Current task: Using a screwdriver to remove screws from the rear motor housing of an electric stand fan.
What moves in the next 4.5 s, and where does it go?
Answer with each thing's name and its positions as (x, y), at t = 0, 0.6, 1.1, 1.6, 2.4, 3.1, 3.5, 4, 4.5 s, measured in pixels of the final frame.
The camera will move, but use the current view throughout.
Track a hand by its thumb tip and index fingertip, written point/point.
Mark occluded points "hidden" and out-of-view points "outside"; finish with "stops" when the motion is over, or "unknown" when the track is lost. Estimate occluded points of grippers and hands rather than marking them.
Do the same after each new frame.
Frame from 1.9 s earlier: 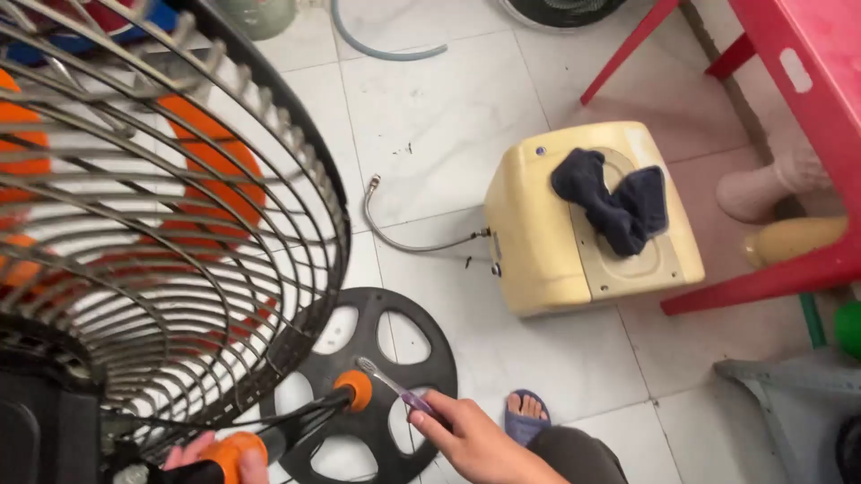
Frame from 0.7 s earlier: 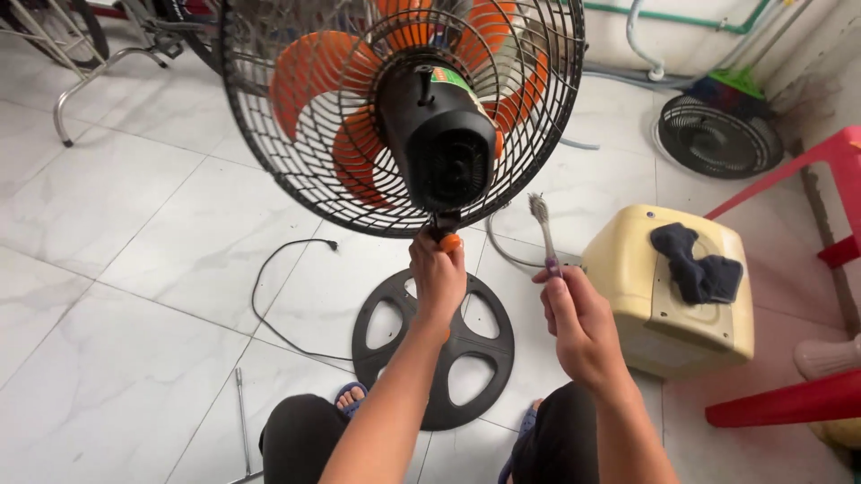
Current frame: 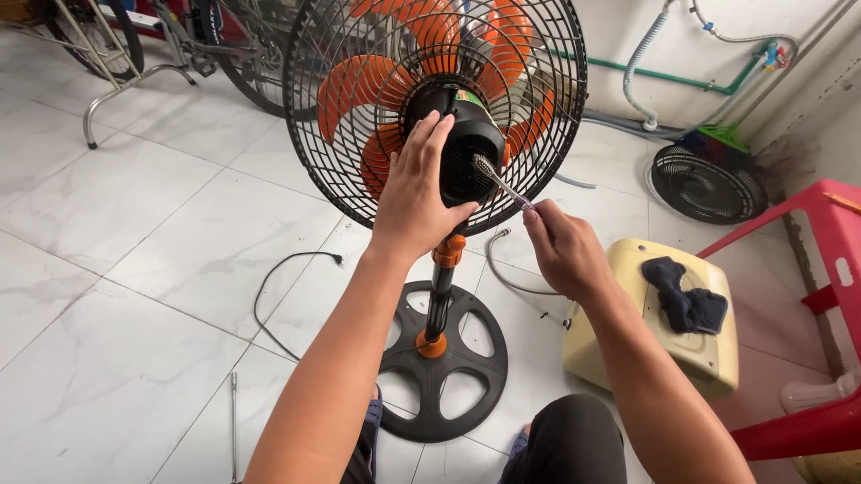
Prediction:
purple-handled toothbrush: (517, 198) (541, 175) (532, 181) (531, 179) (522, 167) (528, 173) (537, 162) (545, 175) (541, 181)
right hand: (529, 214)/(529, 224) (558, 196)/(551, 206) (545, 203)/(540, 214) (541, 200)/(541, 208) (541, 187)/(551, 195) (546, 192)/(558, 202) (558, 181)/(566, 194) (552, 193)/(559, 200) (558, 201)/(565, 210)

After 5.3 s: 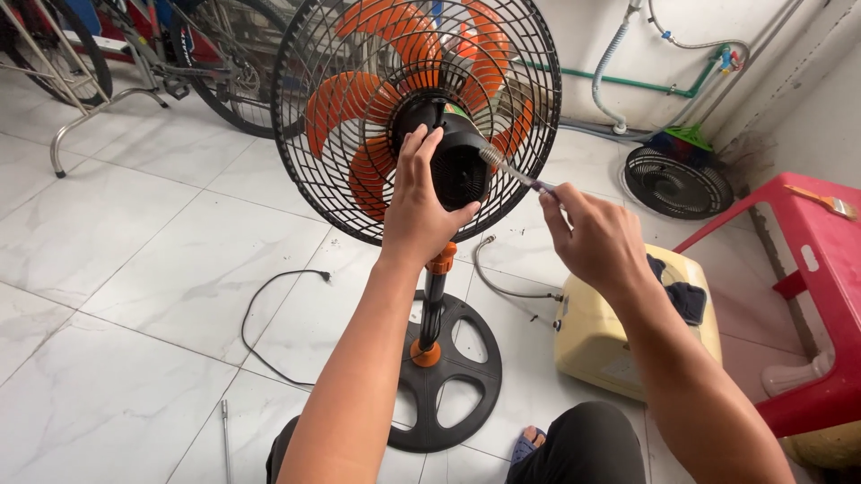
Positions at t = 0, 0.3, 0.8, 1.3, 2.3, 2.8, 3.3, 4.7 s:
purple-handled toothbrush: (527, 180) (519, 197) (520, 203) (519, 206) (488, 216) (479, 213) (483, 216) (508, 209)
left hand: (474, 204)/(439, 132) (475, 205)/(439, 131) (475, 205)/(439, 132) (475, 206)/(439, 131) (470, 210)/(438, 132) (440, 184)/(439, 131) (451, 178)/(450, 134) (464, 176)/(463, 134)
right hand: (547, 201)/(557, 208) (540, 215)/(548, 224) (539, 222)/(548, 229) (535, 225)/(544, 233) (490, 234)/(480, 248) (483, 235)/(468, 249) (481, 237)/(469, 251) (507, 235)/(494, 247)

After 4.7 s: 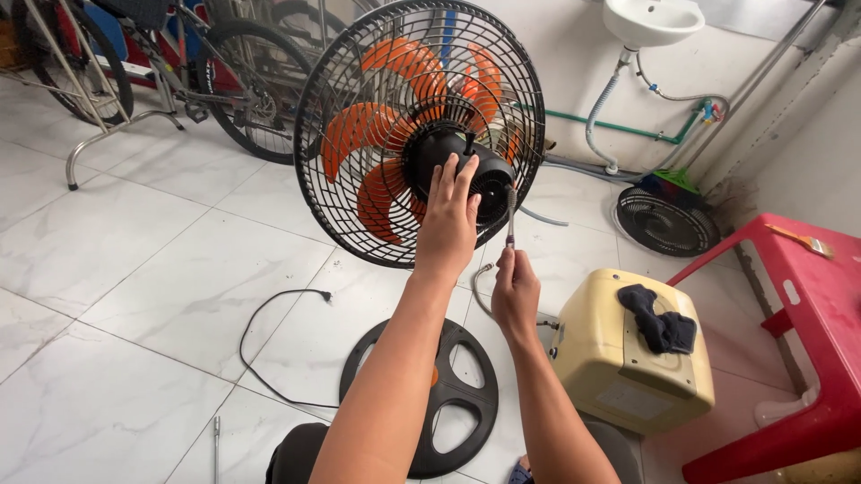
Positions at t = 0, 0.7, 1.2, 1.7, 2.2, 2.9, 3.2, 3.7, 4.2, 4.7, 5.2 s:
black stand fan with orange blades: (451, 188) (459, 184) (466, 186) (474, 188) (474, 188) (473, 188) (472, 188) (465, 186) (450, 184) stops
purple-handled toothbrush: (511, 229) (499, 246) (506, 245) (512, 232) (520, 225) (525, 218) (509, 220) (515, 233) (507, 222) (533, 222) (522, 189)
right hand: (510, 252)/(498, 264) (499, 266)/(490, 277) (505, 263)/(494, 277) (512, 253)/(502, 270) (519, 247)/(511, 265) (528, 238)/(521, 257) (511, 241)/(507, 261) (518, 254)/(510, 272) (513, 243)/(509, 260) (541, 242)/(539, 259) (528, 209)/(534, 215)

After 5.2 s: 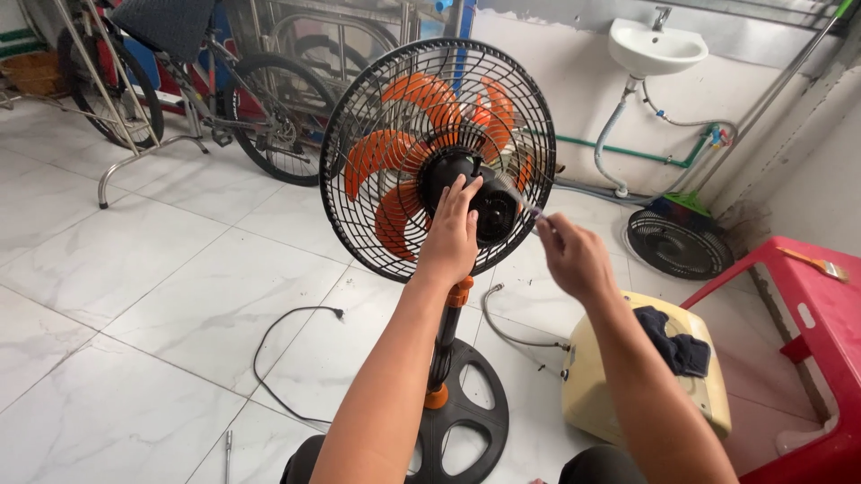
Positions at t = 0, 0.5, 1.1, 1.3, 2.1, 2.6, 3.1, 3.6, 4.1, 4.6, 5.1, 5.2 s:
black stand fan with orange blades: (463, 206) (461, 205) (468, 204) (474, 210) (479, 208) stops
purple-handled toothbrush: (530, 208) (523, 223) (519, 247) (512, 238) (492, 267) (485, 268) (493, 273) (498, 271) (496, 270) (499, 276) (501, 272) (495, 278)
left hand: (471, 212)/(480, 180) (466, 213)/(480, 179) (452, 219)/(480, 179) (456, 222)/(484, 181) (460, 217)/(485, 184) stops
right hand: (535, 228)/(541, 234) (531, 237)/(534, 246) (528, 263)/(533, 276) (518, 255)/(525, 267) (495, 285)/(485, 302) (490, 290)/(474, 302) (500, 292)/(484, 307) (506, 292)/(487, 307) (505, 289)/(489, 306) (507, 295)/(492, 311) stops

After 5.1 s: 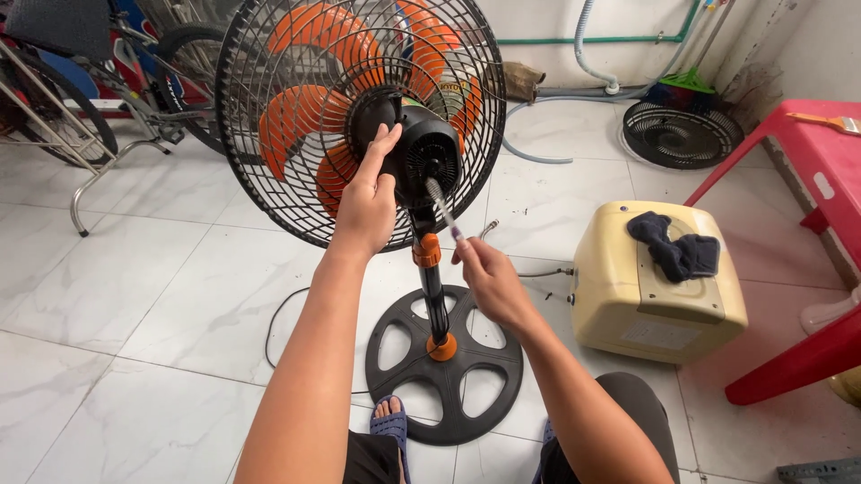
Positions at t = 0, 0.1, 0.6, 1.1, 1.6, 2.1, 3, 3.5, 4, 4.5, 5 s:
purple-handled toothbrush: (451, 225) (446, 232) (446, 230) (459, 222) (462, 222) (457, 213) (439, 199) (453, 197) (448, 199) (453, 187) (469, 194)
right hand: (463, 245)/(450, 265) (459, 250)/(449, 273) (455, 244)/(453, 274) (469, 237)/(463, 261) (469, 238)/(464, 257) (467, 227)/(465, 248) (448, 216)/(442, 233) (462, 215)/(457, 239) (460, 218)/(455, 239) (466, 201)/(467, 215) (478, 199)/(495, 211)

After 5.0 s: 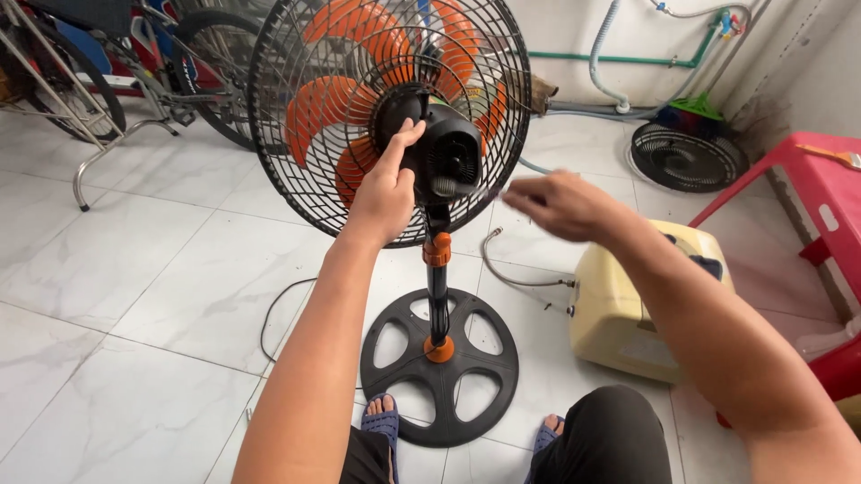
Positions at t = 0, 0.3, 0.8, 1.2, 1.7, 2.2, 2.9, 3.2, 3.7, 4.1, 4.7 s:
purple-handled toothbrush: (494, 194) (491, 200) (492, 186) (517, 163) (518, 167) (497, 171) (517, 174) (495, 197) (479, 181) (514, 166) (480, 190)
left hand: (400, 178)/(425, 122) (401, 177)/(426, 122) (405, 177)/(429, 122) (410, 176)/(431, 124) (433, 155)/(432, 130) (435, 155)/(432, 133) (432, 153)/(429, 133) (431, 154)/(429, 131) (421, 152)/(419, 132) stops
right hand: (503, 199)/(517, 212) (505, 206)/(521, 221) (505, 197)/(501, 213) (523, 183)/(519, 195) (526, 186)/(523, 201) (501, 188)/(505, 205) (520, 200)/(511, 214) (500, 216)/(494, 232) (488, 202)/(494, 217) (521, 187)/(522, 208) (490, 210)/(500, 232)

